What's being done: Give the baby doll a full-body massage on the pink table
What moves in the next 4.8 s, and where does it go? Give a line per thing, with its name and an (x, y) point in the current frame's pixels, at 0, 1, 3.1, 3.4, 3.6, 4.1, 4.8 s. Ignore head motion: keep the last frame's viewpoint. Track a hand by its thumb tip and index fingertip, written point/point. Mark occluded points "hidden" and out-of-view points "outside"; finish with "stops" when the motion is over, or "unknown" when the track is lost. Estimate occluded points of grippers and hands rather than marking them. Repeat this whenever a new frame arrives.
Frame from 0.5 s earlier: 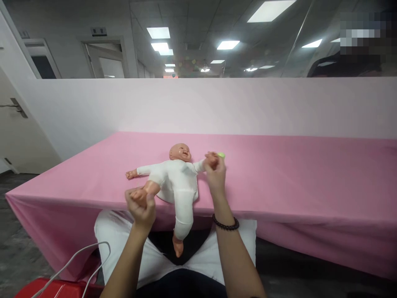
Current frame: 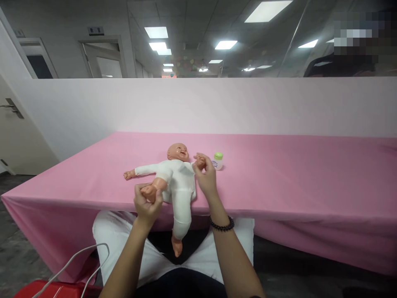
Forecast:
left hand: (158, 189)/(149, 188) (141, 241)/(138, 244) unknown
right hand: (195, 165)/(197, 155) (215, 211)/(224, 199) (200, 250)/(207, 247) (198, 233)/(207, 230) (184, 193)/(189, 185) (193, 225)/(199, 226) (194, 201)/(207, 192)

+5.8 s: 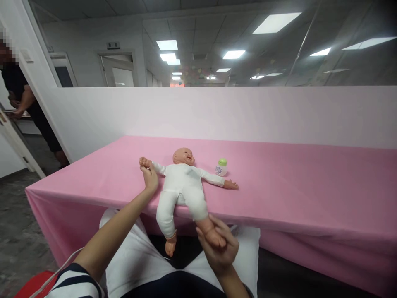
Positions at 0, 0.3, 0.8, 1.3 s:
left hand: (150, 164)/(147, 162) (169, 172)/(170, 164) (147, 165)/(147, 163) (148, 164)/(146, 162)
right hand: (198, 229)/(212, 227) (186, 183)/(194, 174) (206, 220)/(221, 218) (203, 237)/(215, 241)

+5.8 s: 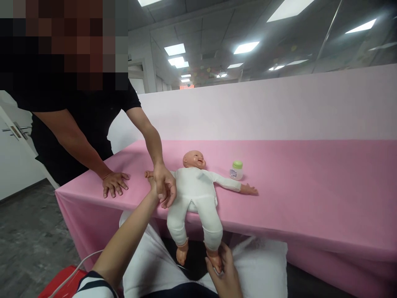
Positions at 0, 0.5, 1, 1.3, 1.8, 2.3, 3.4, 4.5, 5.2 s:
baby doll in white suit: (194, 189) (194, 189) (194, 189) (194, 189) (193, 177) (193, 167) stops
left hand: (175, 165)/(174, 170) (157, 175)/(154, 173) unknown
right hand: (209, 257)/(216, 242) (209, 258)/(219, 243) (219, 258)/(228, 241) (219, 250)/(221, 233) (217, 206)/(212, 212) (204, 186)/(208, 194) (210, 191)/(209, 189) (225, 188)/(227, 189) (224, 188)/(226, 189)

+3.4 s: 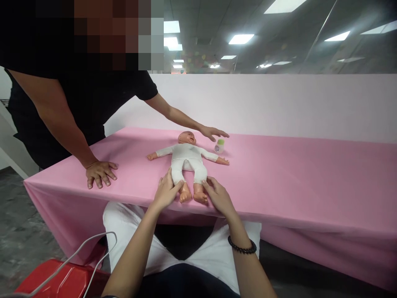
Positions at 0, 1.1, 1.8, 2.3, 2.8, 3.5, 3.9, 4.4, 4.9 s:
baby doll in white suit: (187, 156) (190, 155) (190, 155) (190, 155) (190, 155) (190, 155) (190, 155) (190, 155) (193, 178)
left hand: (182, 180)/(173, 168) (177, 176)/(166, 168) (175, 177)/(166, 168) (182, 182)/(177, 169) (186, 187)/(178, 170) (187, 190)/(180, 180) (186, 191)/(178, 189) (178, 262)/(172, 237) (188, 230)/(186, 222)
right hand: (203, 180)/(201, 179) (217, 177)/(217, 178) (215, 178)/(216, 178) (211, 179)/(212, 180) (206, 183)/(206, 186) (199, 192)/(204, 189) (198, 192)/(205, 187) (209, 198)/(213, 196) (191, 229)/(196, 214)

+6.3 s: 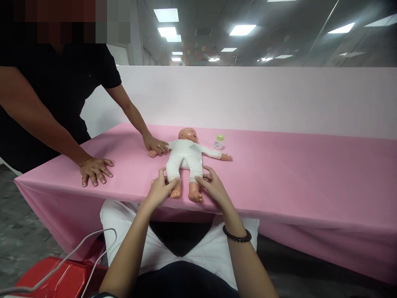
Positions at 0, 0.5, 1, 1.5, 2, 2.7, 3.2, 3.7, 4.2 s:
left hand: (177, 178)/(170, 169) (181, 183)/(174, 167) (182, 183)/(173, 166) (181, 182)/(172, 166) (179, 182)/(171, 165) (177, 178)/(170, 165) (198, 139)/(189, 130) (191, 131)/(184, 125) (184, 132)/(181, 130)
right hand: (196, 176)/(200, 166) (198, 175)/(203, 166) (198, 176)/(203, 166) (199, 180)/(204, 167) (199, 180)/(199, 166) (202, 171)/(201, 165) (203, 132)/(204, 133) (198, 132)/(195, 134) (194, 133)/(192, 134)

